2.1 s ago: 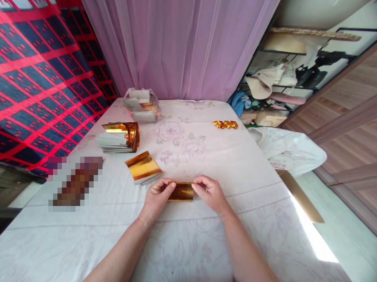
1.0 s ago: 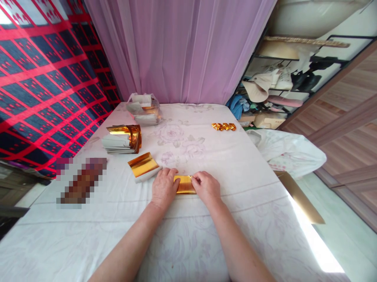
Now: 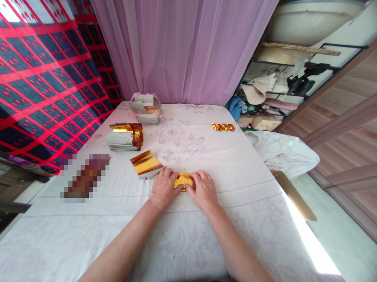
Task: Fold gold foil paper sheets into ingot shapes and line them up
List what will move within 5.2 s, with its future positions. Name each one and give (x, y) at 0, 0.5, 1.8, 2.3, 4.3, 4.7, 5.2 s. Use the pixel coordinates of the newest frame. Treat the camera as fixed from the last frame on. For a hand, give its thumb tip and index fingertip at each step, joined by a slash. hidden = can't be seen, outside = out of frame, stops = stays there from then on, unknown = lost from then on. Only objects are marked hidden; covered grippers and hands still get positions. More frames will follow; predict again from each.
left hand: (182, 185)/(179, 178) (181, 188)/(180, 177) (181, 189)/(179, 177) (171, 189)/(178, 178) unknown
right hand: (189, 185)/(190, 177) (188, 189)/(190, 177) (198, 190)/(190, 178) (197, 190)/(189, 178) (196, 188)/(189, 180) (195, 188)/(188, 181) (191, 189)/(187, 186)

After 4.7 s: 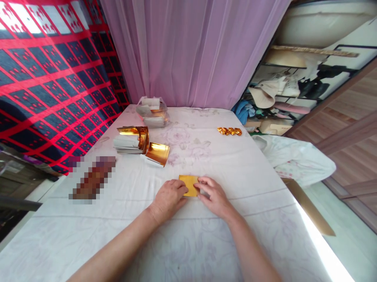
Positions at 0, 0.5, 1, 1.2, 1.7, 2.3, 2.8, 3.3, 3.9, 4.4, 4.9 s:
left hand: (185, 198)/(187, 194) (186, 194)/(185, 193) (181, 195)/(179, 195) (179, 194)/(178, 195) (176, 192)/(175, 195) (177, 189)/(174, 194) (177, 189)/(175, 194) (177, 189)/(174, 194) (177, 189)/(174, 194) (177, 189)/(174, 193) (177, 189)/(177, 190)
right hand: (201, 194)/(193, 186) (196, 195)/(192, 191) (192, 194)/(189, 195) (193, 193)/(190, 195) (194, 190)/(194, 193) (194, 187)/(196, 192) (194, 187)/(196, 191) (194, 186)/(197, 191) (194, 186)/(196, 191) (194, 186)/(196, 191) (194, 188)/(193, 189)

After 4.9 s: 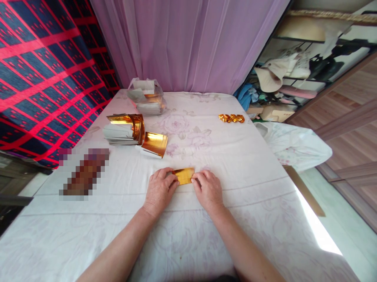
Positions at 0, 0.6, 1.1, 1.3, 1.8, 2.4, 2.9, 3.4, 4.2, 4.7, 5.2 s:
right hand: (194, 179)/(193, 180) (195, 179)/(193, 179) (195, 179)/(193, 180) (193, 180)/(193, 180) (188, 180)/(193, 180) (190, 180)/(193, 180) (199, 181)/(193, 179) (199, 181)/(193, 179) (183, 193)/(181, 179) (187, 194)/(190, 178) (191, 193)/(193, 178)

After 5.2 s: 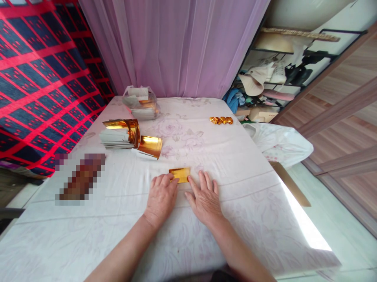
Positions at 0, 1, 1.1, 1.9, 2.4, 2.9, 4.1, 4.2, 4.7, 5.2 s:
left hand: (176, 185)/(179, 179) (176, 199)/(176, 183) (176, 199)/(176, 183) (177, 196)/(178, 180) (176, 196)/(176, 181) (178, 192)/(178, 180) (173, 190)/(174, 180) (170, 188)/(170, 179) (168, 185)/(168, 174) (170, 187)/(172, 180)
right hand: (187, 192)/(189, 177) (186, 192)/(189, 177) (187, 192)/(190, 176) (184, 189)/(184, 176) (187, 188)/(188, 176) (188, 188)/(191, 174) (192, 180)/(192, 170) (192, 180)/(192, 172) (193, 179)/(191, 179) (195, 177)/(192, 179)

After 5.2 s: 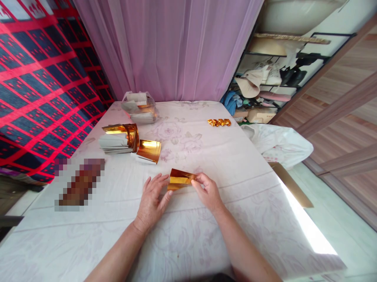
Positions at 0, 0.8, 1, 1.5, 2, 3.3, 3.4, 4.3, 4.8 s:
left hand: (169, 191)/(170, 184) (176, 197)/(178, 183) (177, 197)/(178, 184) (178, 198)/(178, 185) (178, 197)/(177, 184) (181, 199)/(177, 184) (182, 199)/(178, 183) (180, 197)/(177, 183) (176, 194)/(176, 182)
right hand: (193, 180)/(191, 182) (191, 176)/(189, 177) (191, 176)/(190, 176) (190, 177)/(189, 180) (182, 179)/(186, 181) (192, 183)/(189, 176) stops

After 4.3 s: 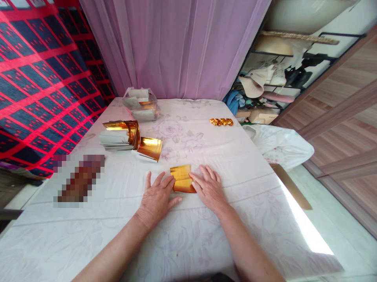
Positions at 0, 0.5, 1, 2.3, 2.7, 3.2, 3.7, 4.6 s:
left hand: (180, 196)/(177, 182) (176, 192)/(177, 181) (175, 193)/(176, 185) (175, 194)/(176, 180) (181, 199)/(180, 183) (191, 209)/(186, 187) stops
right hand: (193, 182)/(190, 175) (193, 183)/(190, 175) (194, 183)/(190, 174) (188, 177)/(190, 181) stops

